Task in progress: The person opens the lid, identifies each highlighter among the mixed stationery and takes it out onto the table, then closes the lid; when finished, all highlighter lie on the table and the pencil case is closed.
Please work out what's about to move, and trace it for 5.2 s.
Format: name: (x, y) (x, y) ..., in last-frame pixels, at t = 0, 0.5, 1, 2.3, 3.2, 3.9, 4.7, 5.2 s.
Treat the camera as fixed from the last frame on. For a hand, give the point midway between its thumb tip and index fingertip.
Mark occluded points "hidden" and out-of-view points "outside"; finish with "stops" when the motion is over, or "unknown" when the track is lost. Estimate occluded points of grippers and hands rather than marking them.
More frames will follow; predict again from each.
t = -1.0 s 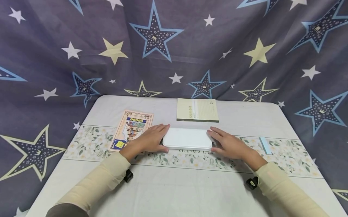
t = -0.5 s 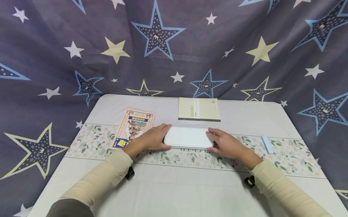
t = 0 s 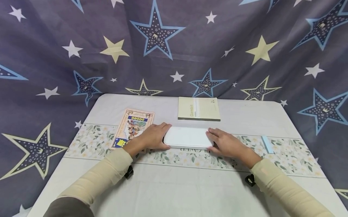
white pencil case: (189, 137) (189, 137) (189, 137) (189, 135) (189, 131) stops
right hand: (203, 140) (204, 140) (204, 138) (209, 120) (208, 113) (210, 118) (192, 129) (188, 134)

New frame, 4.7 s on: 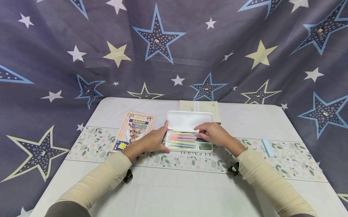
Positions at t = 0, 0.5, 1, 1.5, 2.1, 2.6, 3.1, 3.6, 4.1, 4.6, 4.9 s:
peach-orange highlighter: (184, 137) (184, 137) (184, 137) (185, 136) (193, 133) (205, 134) (219, 134) (230, 137) (233, 137) stops
right hand: (192, 132) (189, 137) (188, 138) (190, 135) (201, 133) (213, 134) (224, 135) (235, 138) (237, 137) (236, 137) (235, 134)

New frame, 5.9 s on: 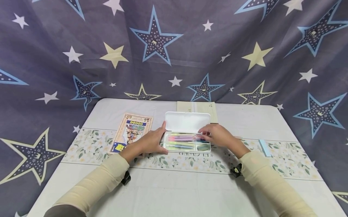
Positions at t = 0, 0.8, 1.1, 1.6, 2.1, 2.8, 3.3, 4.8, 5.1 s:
light purple highlighter: (182, 139) (182, 139) (182, 139) (182, 139) (182, 140) (182, 140) (184, 140) (222, 135) (225, 134)
right hand: (196, 134) (187, 138) (186, 139) (185, 139) (185, 140) (185, 140) (188, 140) (227, 137) (232, 135)

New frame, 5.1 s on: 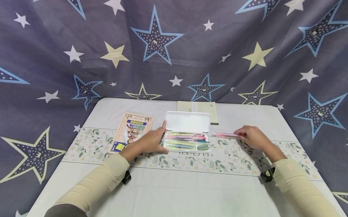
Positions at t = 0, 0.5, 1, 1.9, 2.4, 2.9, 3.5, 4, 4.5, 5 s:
right hand: (232, 135) (234, 135) (234, 135) (226, 132) (211, 131) (197, 133) (187, 137) (186, 138) (184, 138) (189, 137)

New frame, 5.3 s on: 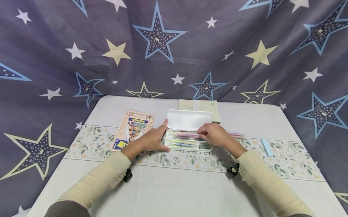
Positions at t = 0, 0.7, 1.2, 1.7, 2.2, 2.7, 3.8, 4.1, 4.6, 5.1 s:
pink highlighter: (188, 135) (201, 135) (211, 135) (219, 137) (227, 138) (231, 138) (232, 138) stops
right hand: (194, 134) (208, 136) (218, 136) (226, 139) (234, 139) (236, 139) (237, 137) (230, 135) (214, 131) (202, 131)

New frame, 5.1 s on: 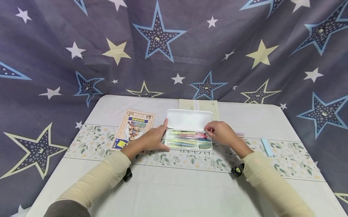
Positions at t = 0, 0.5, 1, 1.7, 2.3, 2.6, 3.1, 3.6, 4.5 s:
yellow highlighter: (184, 133) (184, 133) (184, 133) (184, 134) (187, 134) (192, 133) (203, 133) (216, 134) (229, 139)
right hand: (202, 131) (191, 132) (190, 134) (189, 135) (194, 133) (198, 133) (209, 133) (222, 135) (237, 140)

